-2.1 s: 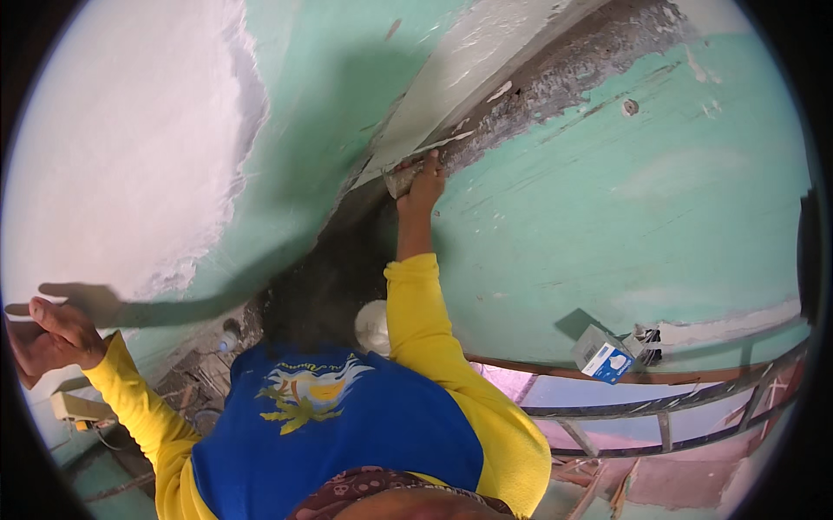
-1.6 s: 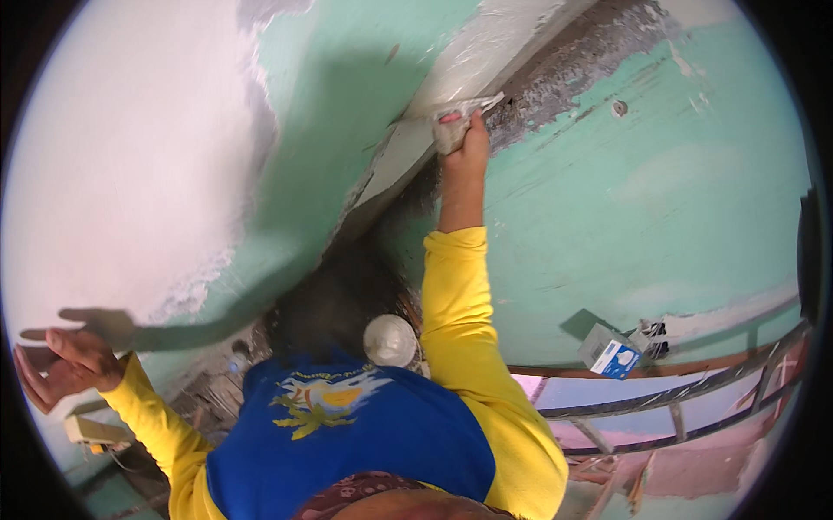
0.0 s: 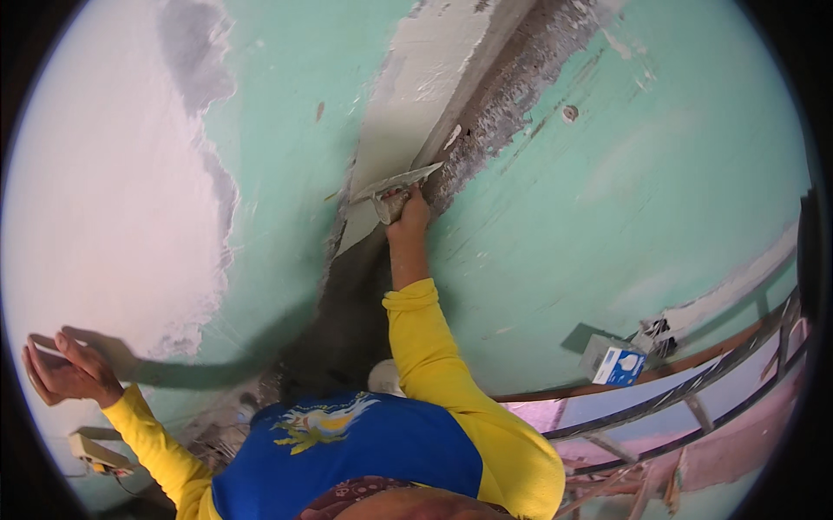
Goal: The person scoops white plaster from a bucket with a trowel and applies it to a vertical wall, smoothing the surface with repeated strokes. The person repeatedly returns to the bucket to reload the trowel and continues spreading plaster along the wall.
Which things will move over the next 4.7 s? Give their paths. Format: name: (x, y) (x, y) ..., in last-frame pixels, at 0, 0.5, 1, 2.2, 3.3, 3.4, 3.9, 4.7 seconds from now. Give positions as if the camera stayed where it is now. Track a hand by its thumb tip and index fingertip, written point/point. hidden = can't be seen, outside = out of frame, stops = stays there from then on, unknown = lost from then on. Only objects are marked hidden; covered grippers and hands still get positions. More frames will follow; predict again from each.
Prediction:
rectangular plastering trowel: (396, 187) (473, 46) outside (428, 430) (422, 441) (421, 438) (393, 423) (418, 406)
wide putty knife with wooden handle: hidden hidden hidden (395, 378) (395, 379) (396, 378) (396, 396) (387, 375)
right hand: (413, 182)/(405, 180) (505, 46)/(488, 37) outside (439, 428)/(436, 428) (428, 440)/(424, 438) (428, 437)/(424, 435) (402, 415)/(395, 411) (404, 413)/(397, 408)

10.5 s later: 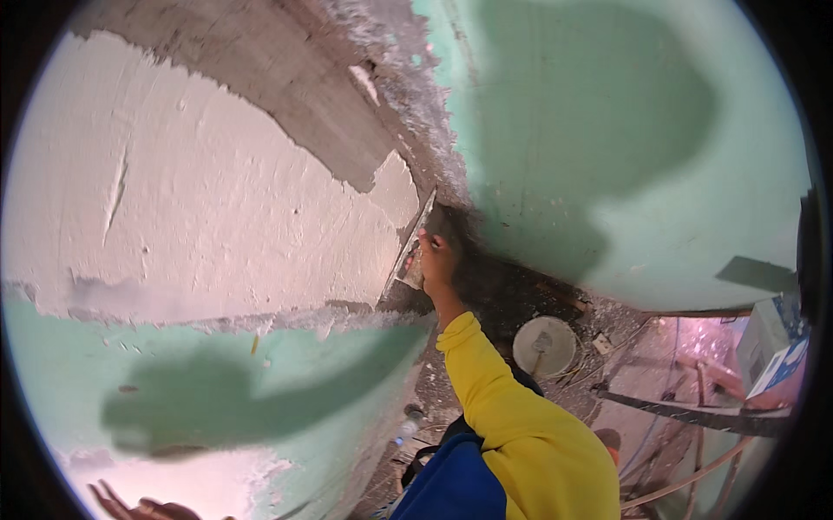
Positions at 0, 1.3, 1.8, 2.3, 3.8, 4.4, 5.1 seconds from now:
rectangular plastering trowel: (411, 252) (405, 252) (377, 230) (409, 211) (388, 229) (409, 241) (390, 177)
left hand: (146, 501)/(102, 491) (148, 480)/(115, 473) unknown
right hand: (421, 231)/(419, 240) (404, 253)/(404, 261) (376, 219)/(378, 224) (411, 217)/(424, 214) (389, 212)/(390, 224) (398, 246)/(403, 252) (395, 191)/(410, 186)

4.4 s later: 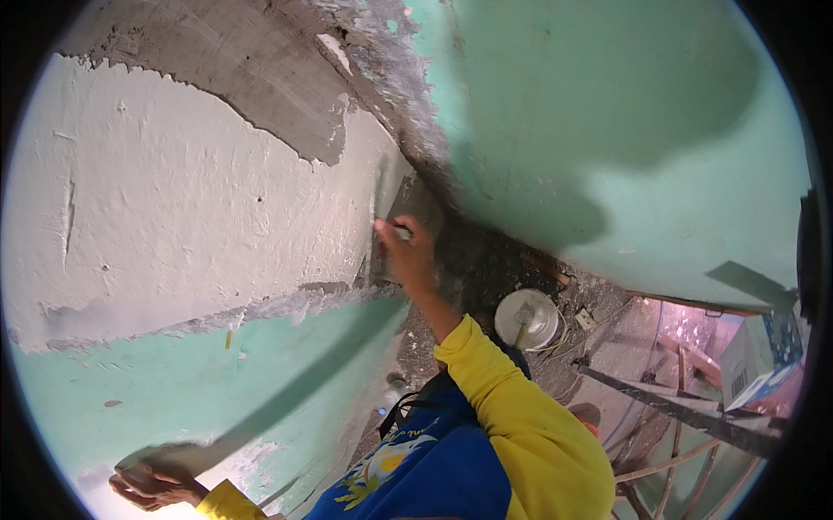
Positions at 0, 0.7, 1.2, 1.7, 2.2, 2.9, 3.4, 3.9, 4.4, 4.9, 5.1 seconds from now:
rectangular plastering trowel: (388, 218) (370, 148) (352, 268) (393, 216) (302, 180) (547, 360) (547, 398) (545, 398) (550, 365) (533, 363) (540, 351)
wide putty knife with wooden handle: (525, 318) (525, 318) (525, 318) (525, 318) (525, 318) (525, 318) (525, 314) (525, 312) (525, 316) (527, 335) (518, 336)
right hand: (376, 224)/(382, 230) (376, 163)/(392, 158) (361, 265)/(372, 264) (395, 197)/(396, 207) (300, 146)/(315, 143) (549, 368)/(545, 355) (552, 399)/(548, 392) (553, 398)/(549, 392) (560, 364)/(553, 360) (535, 370)/(528, 367) (537, 363)/(530, 361)

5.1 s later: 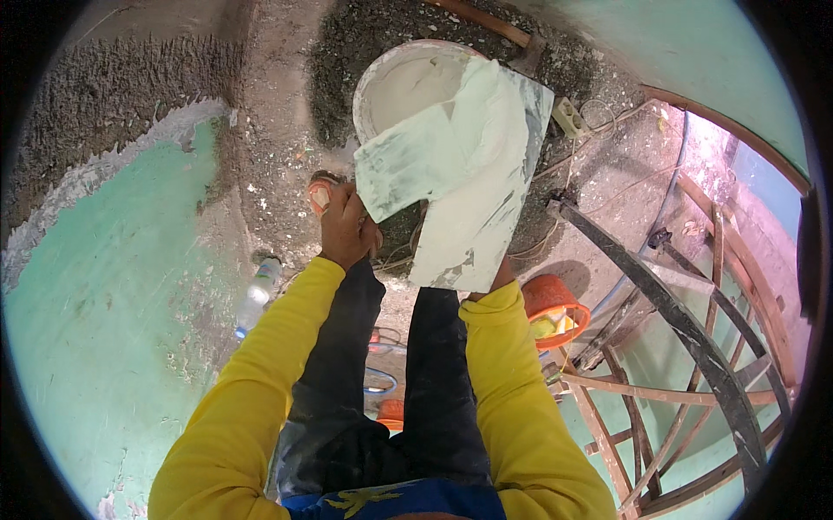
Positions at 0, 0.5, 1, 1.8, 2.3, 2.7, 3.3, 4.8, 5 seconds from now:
wide putty knife with wooden handle: (406, 162) (408, 121) stops
left hand: (370, 214)/(368, 188) (383, 169)/(381, 157) unknown

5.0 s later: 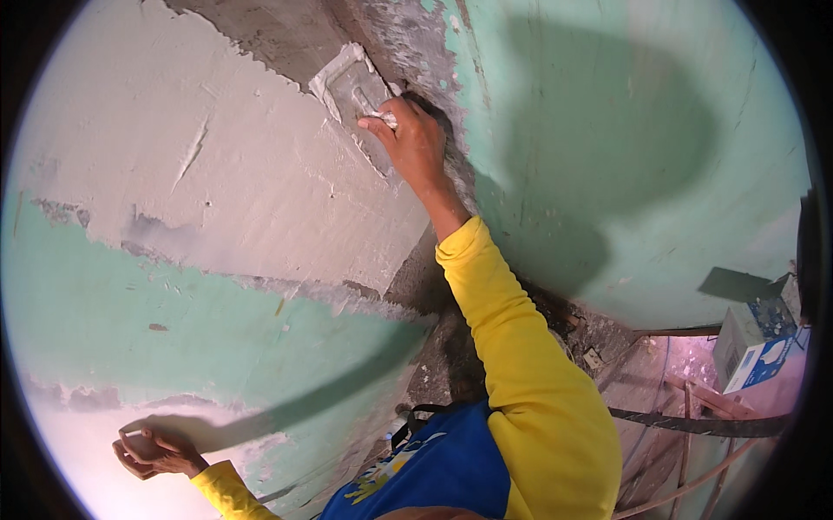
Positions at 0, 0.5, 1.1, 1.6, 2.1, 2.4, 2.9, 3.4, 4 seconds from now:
rectangular plastering trowel: (362, 104) (413, 179) (399, 295) (419, 233) (381, 155) (285, 60) (409, 126) (356, 74) (342, 89)
right hand: (365, 124)/(387, 114) (411, 191)/(424, 183) (399, 303)/(407, 299) (423, 212)/(424, 220) (384, 129)/(385, 138) (276, 6)/(282, 14) (411, 117)/(419, 117) (353, 82)/(375, 79) (345, 104)/(371, 94)

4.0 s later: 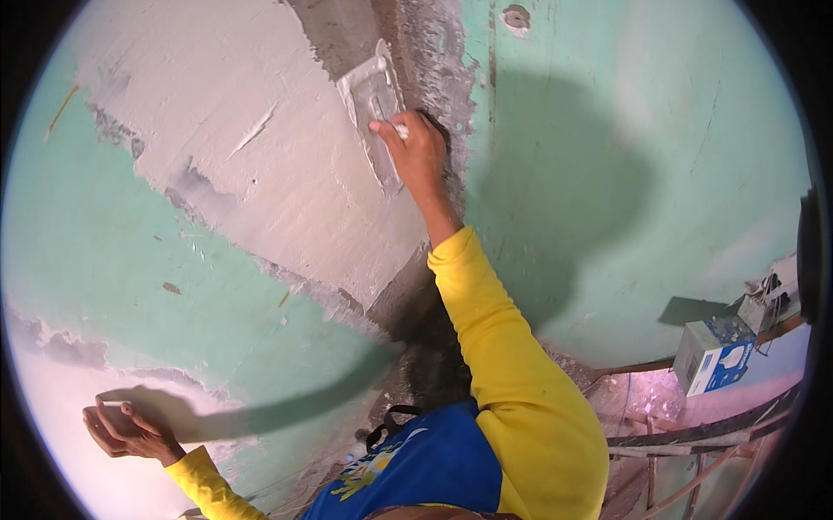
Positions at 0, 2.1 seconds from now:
rectangular plastering trowel: (375, 114) (407, 247)
right hand: (376, 127)/(398, 124) (419, 220)/(415, 231)

